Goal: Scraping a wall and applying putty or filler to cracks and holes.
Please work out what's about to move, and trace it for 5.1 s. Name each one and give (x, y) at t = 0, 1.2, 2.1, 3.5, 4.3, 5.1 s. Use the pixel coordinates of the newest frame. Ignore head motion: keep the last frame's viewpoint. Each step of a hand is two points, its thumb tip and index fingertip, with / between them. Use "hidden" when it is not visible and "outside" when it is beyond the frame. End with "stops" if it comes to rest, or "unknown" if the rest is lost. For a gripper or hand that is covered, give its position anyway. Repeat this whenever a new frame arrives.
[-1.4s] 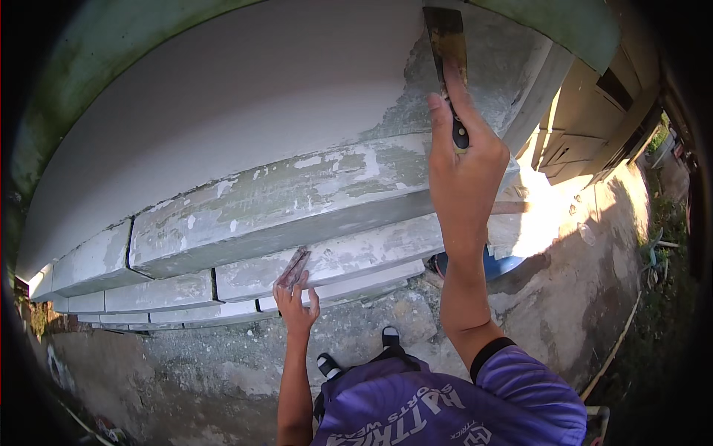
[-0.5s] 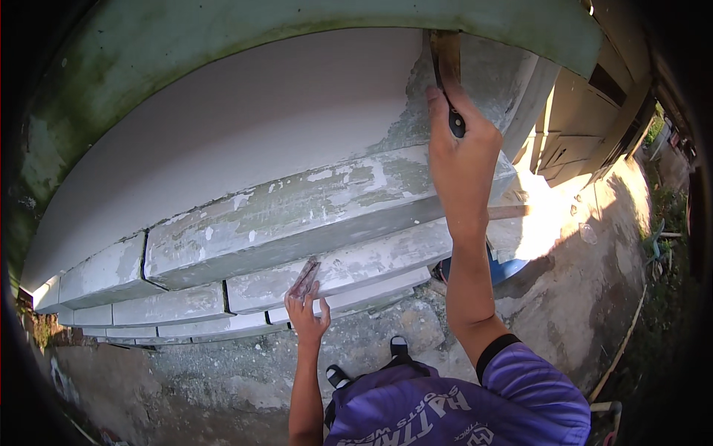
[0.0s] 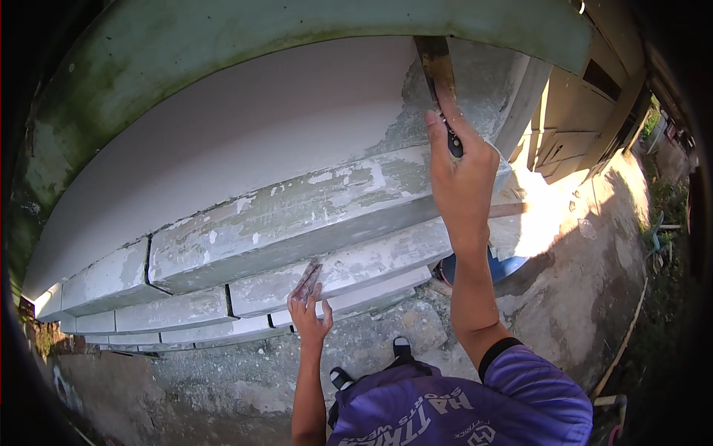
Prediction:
putty knife with black and yellow handle: (442, 91) (441, 114) (444, 225) (475, 102) (491, 281) (517, 254)
folded piece of sandpaper: (308, 281) (307, 281) (310, 289) (210, 225) (216, 219) (164, 287)
left hand: (324, 303)/(320, 286) (323, 303)/(320, 287) (326, 311)/(321, 295) (265, 253)/(237, 228) (260, 248)/(244, 225) (210, 246)/(163, 261)
right hand: (434, 117)/(445, 87) (432, 145)/(442, 109) (443, 265)/(448, 229) (492, 124)/(503, 105) (515, 289)/(507, 285) (536, 272)/(524, 257)

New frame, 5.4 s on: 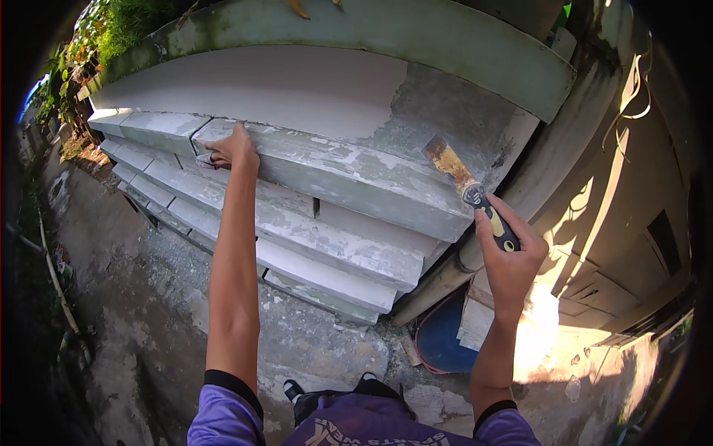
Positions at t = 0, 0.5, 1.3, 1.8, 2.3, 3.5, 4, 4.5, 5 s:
putty knife with black and yellow handle: (470, 190) (453, 134) (487, 133) (454, 114) (465, 121) (451, 109) (473, 133) (449, 118) (449, 135)
right hand: (483, 219)/(492, 200) (462, 155)/(472, 140) (488, 151)/(500, 138) (470, 137)/(485, 126) (475, 135)/(491, 128) (463, 127)/(482, 118) (470, 148)/(489, 143) (455, 138)/(476, 132) (456, 151)/(476, 144)

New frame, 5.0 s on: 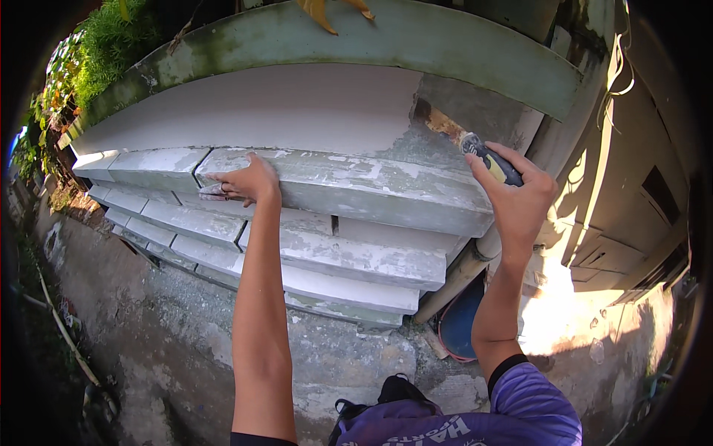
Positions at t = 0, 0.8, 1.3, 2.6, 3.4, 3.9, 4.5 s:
putty knife with black and yellow handle: (468, 142) (482, 114) (467, 111) (464, 281) (404, 379) (454, 311) (462, 169)
folded piece of sandpaper: (213, 191) (212, 193) (210, 193) (213, 191) (230, 269) (284, 408) (343, 271)
right hand: (477, 156)/(492, 146) (489, 131)/(507, 124) (484, 130)/(502, 119) (469, 298)/(467, 292) (419, 388)/(407, 389) (468, 332)/(457, 318) (483, 184)/(484, 167)

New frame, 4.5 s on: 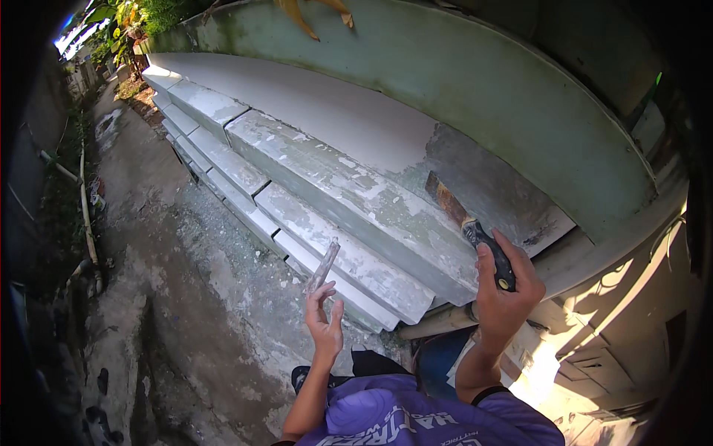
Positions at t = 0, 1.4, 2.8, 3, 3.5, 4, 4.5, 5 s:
putty knife with black and yellow handle: (470, 226) (471, 220) (465, 201) (481, 213) (473, 192) (482, 198) (468, 225) (482, 242)
folded piece of sandpaper: (324, 266) (321, 283) (387, 203) (387, 202) (267, 185) (277, 186) (270, 182) (270, 181)
left hand: (337, 300)/(326, 285) (334, 318)/(329, 308) (400, 238)/(395, 225) (399, 238)/(395, 226) (315, 180)/(267, 177) (316, 161)/(271, 173) stops
right hand: (484, 253)/(495, 236) (476, 238)/(491, 231) (474, 247)/(470, 255) (482, 247)/(476, 258) (483, 229)/(480, 249) (491, 227)/(509, 236) (471, 235)/(482, 240) (496, 274)/(500, 251)

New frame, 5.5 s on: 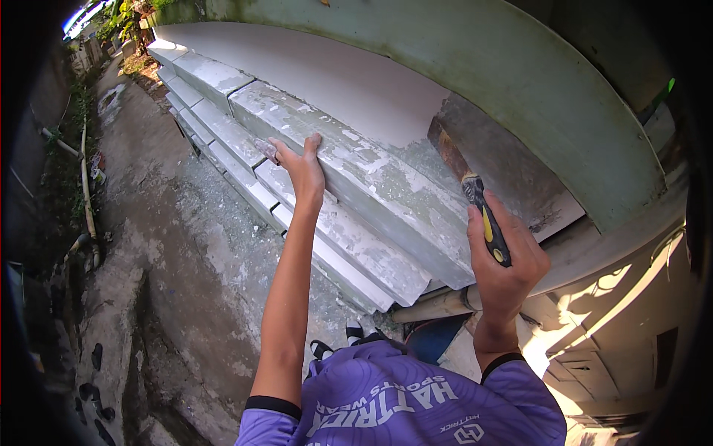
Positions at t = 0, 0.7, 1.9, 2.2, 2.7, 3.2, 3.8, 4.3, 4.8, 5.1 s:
putty knife with black and yellow handle: (470, 182) (466, 188) (476, 202) (475, 208) (457, 188) (463, 206) (448, 199) (466, 194) (457, 191) (458, 188)
right hand: (480, 217)/(492, 197) (475, 218)/(488, 201) (479, 233)/(495, 217) (469, 233)/(486, 215) (459, 221)/(473, 203) (463, 233)/(478, 215) (459, 226)/(472, 210) (470, 225)/(484, 210) (465, 218)/(478, 204) (465, 215)/(479, 200)

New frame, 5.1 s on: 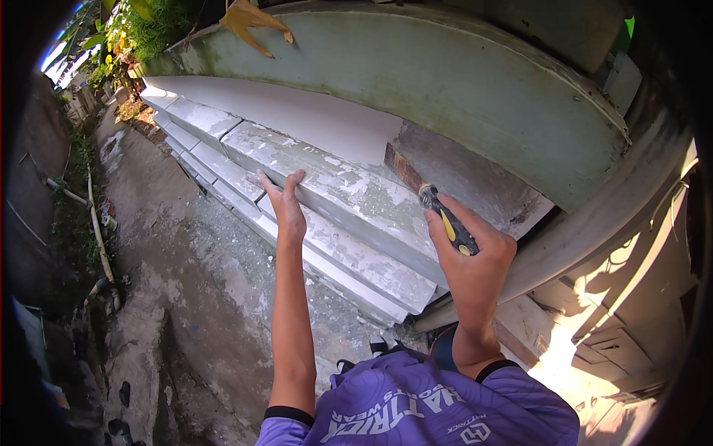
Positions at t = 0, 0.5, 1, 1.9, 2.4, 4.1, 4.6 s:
putty knife with black and yellow handle: (428, 194) (458, 198) (432, 188) (437, 182) (443, 184) (438, 187) (429, 166)
right hand: (439, 218)/(450, 201) (456, 219)/(469, 205) (444, 213)/(454, 196) (447, 207)/(459, 194) (452, 206)/(466, 191) (450, 213)/(464, 198) (440, 188)/(451, 177)

